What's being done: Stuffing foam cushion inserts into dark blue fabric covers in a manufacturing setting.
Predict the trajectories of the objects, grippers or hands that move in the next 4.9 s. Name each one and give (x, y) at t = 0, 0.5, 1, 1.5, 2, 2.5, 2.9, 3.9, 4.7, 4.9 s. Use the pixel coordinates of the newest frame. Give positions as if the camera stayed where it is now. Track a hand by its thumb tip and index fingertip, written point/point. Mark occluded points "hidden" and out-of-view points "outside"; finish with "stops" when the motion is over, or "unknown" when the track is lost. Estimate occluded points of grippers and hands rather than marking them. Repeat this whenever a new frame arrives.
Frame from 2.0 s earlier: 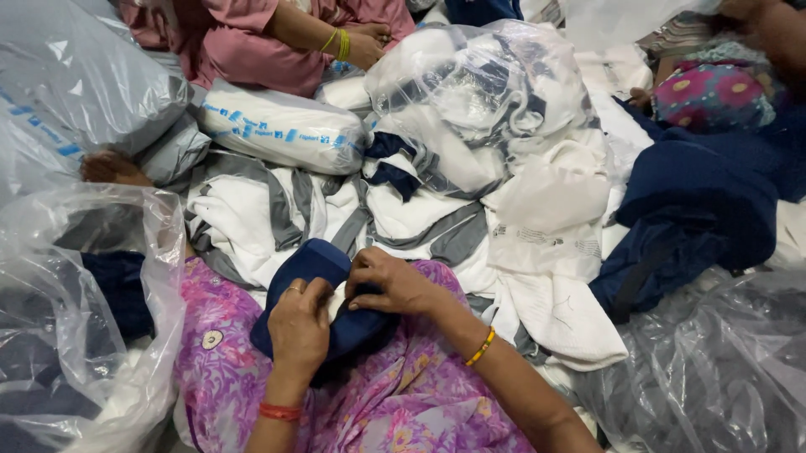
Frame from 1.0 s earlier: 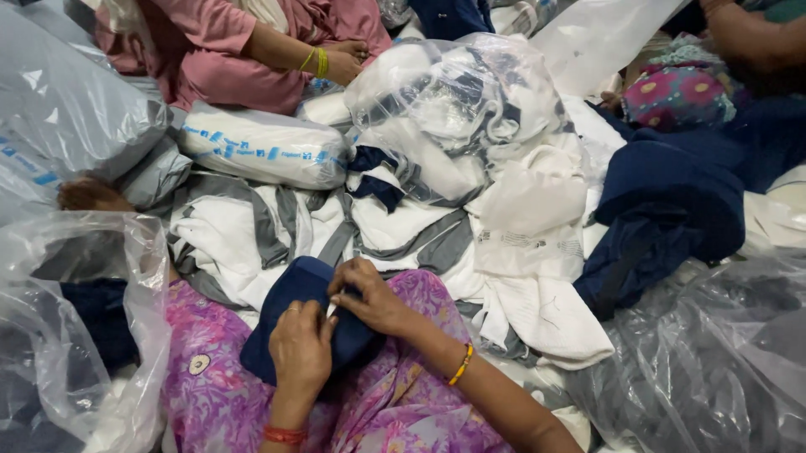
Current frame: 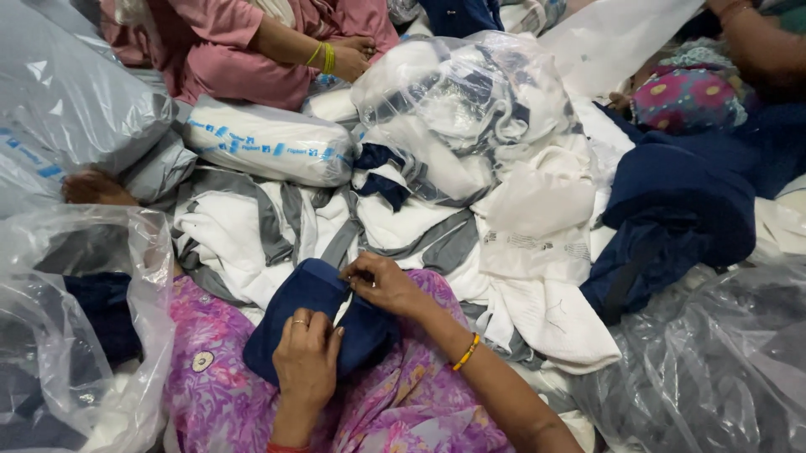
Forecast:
left hand: (341, 328)/(327, 330) (340, 332)/(326, 329) (339, 334)/(330, 335) (327, 327)/(319, 327) (310, 346)/(299, 334) (340, 316)/(333, 313) (328, 318)/(323, 316) (310, 338)/(272, 318) (309, 333)/(267, 321) (325, 340)/(313, 316)
right hand: (352, 285)/(343, 277) (356, 287)/(351, 281) (355, 281)/(358, 280) (331, 318)/(338, 316) (352, 293)/(353, 295) (362, 286)/(370, 286) (334, 312)/(342, 311) (337, 306)/(349, 305) (331, 321)/(344, 285) (359, 295)/(361, 260)

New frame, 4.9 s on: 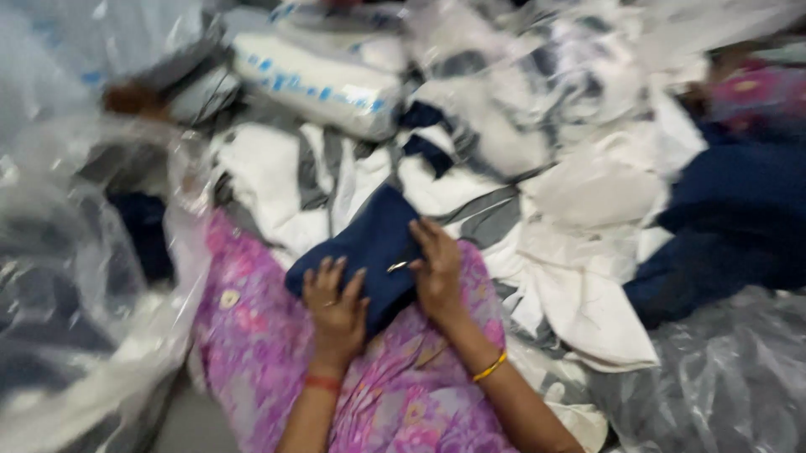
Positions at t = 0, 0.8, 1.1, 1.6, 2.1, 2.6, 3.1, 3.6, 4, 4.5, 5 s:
dark blue zippered cushion: (366, 264) (367, 264) (369, 265) (422, 316) (428, 330) (411, 329) (387, 352) (381, 349) (384, 353) (369, 354) (331, 377)
left hand: (366, 295)/(358, 269) (305, 279)/(294, 263) (291, 283)/(287, 266) (326, 290)/(336, 297) (318, 292)/(335, 316) (355, 281)/(349, 273) (339, 278)/(331, 287) (321, 280)/(331, 290) (343, 274)/(322, 279) (308, 287)/(315, 298) (258, 337)/(255, 325)
right hand: (410, 258)/(416, 222) (443, 233)/(428, 219) (451, 213)/(424, 216) (478, 240)/(464, 240) (466, 242)/(436, 232) (397, 271)/(390, 229) (350, 313)/(345, 261) (363, 301)/(344, 268) (351, 300)/(331, 266) (368, 292)/(339, 282) (295, 345)/(283, 316)

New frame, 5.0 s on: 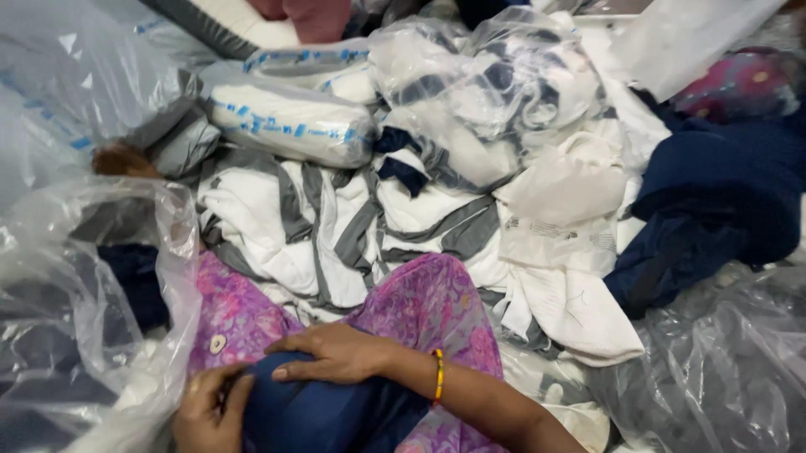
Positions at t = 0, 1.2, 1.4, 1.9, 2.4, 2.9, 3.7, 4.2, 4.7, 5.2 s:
dark blue zippered cushion: (325, 405) (393, 365) (393, 365) (385, 375) (387, 370) (370, 370) (377, 373) (368, 383) (367, 388) (365, 377)
left hand: (249, 376)/(245, 364) (327, 362)/(324, 352) (360, 327)/(342, 322) (367, 309)/(351, 293) (363, 305)/(358, 307) (331, 313)/(307, 320) (291, 313)/(311, 326) (304, 352)/(302, 346) (281, 324)/(305, 328) (293, 357)/(291, 351)
right hand: (281, 379)/(269, 351) (358, 284)/(355, 282) (363, 285)/(357, 288) (348, 287)/(338, 290) (382, 279)/(364, 283) (344, 296)/(336, 290) (326, 318)/(320, 299) (313, 327)/(314, 314) (307, 334)/(312, 325) (323, 317)/(329, 309)

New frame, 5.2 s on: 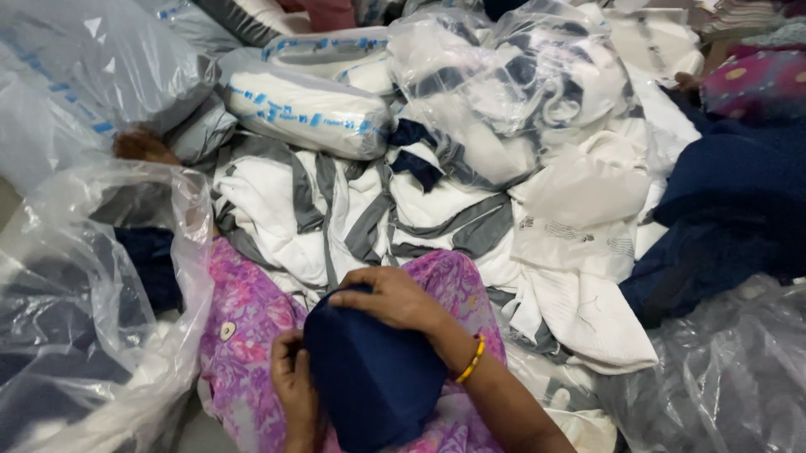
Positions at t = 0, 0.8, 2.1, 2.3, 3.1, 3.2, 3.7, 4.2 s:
dark blue zippered cushion: (374, 367) (384, 363) (334, 420) (345, 400) (343, 347) (341, 347) (328, 342) (329, 348)
left hand: (305, 344)/(303, 338) (309, 334)/(300, 334) (299, 355)/(276, 350) (315, 355)/(288, 351) (250, 341)/(252, 336) (245, 322)/(248, 318) (223, 311)/(242, 308) (241, 307)/(247, 311)
right hand: (334, 306)/(340, 298) (355, 278)/(371, 294) (312, 373)/(305, 349) (321, 363)/(319, 345) (356, 285)/(355, 311) (358, 284)/(356, 308) (362, 283)/(362, 305) (363, 282)/(357, 301)

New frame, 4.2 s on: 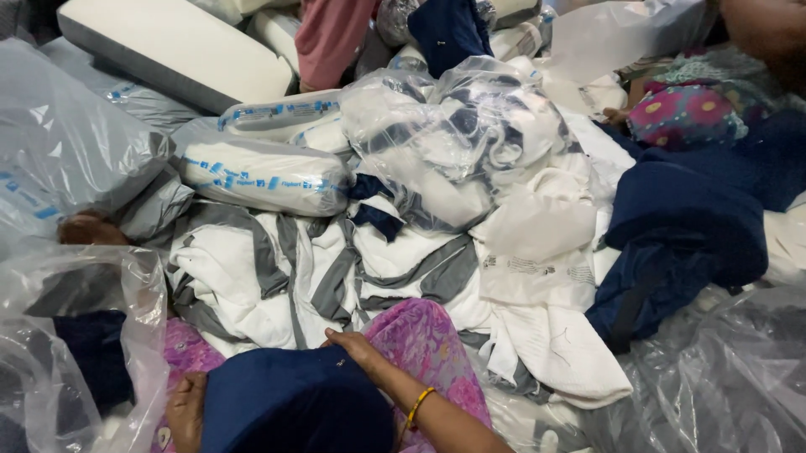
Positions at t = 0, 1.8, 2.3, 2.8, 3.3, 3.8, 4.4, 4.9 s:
dark blue zippered cushion: (298, 405) (289, 408) (306, 423) outside outside outside (320, 384) (320, 409)
right hand: (327, 331)/(324, 352) (324, 331)/(316, 356) (297, 419)/(294, 393) outside outside/(193, 436) (298, 349)/(278, 376) (319, 294)/(314, 308) (313, 316)/(306, 328)

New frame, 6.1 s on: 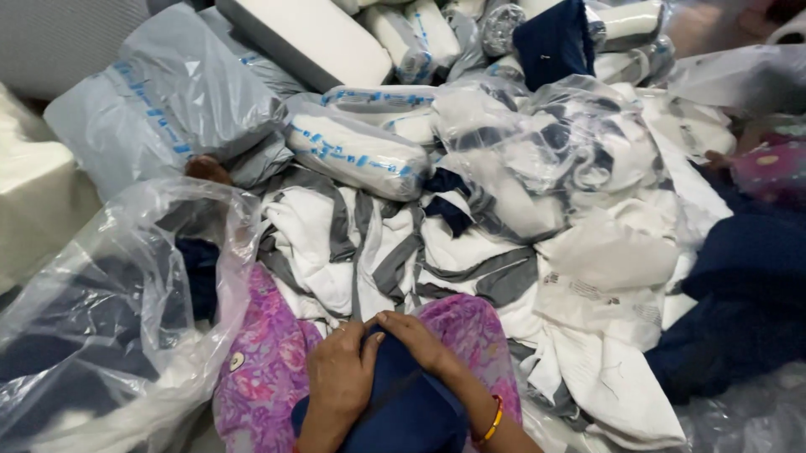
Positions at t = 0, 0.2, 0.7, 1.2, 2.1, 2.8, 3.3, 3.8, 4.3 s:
dark blue zippered cushion: (393, 400) (396, 400) (401, 386) (375, 404) (386, 392) (395, 379) (377, 386) (377, 394) (391, 374)
left hand: (380, 333)/(363, 333) (386, 331)/(376, 342) (355, 319)/(353, 328) (321, 356)/(312, 375) (292, 371)/(295, 379) (381, 354)/(358, 343) (362, 324)/(335, 320) (358, 318)/(356, 331) (331, 316)/(329, 325)
right hand: (383, 318)/(369, 327) (395, 324)/(384, 335) (373, 327)/(375, 319) (339, 352)/(342, 356) (384, 301)/(378, 304) (415, 291)/(390, 311) (379, 293)/(362, 311) (387, 288)/(361, 307) (365, 314)/(358, 296)

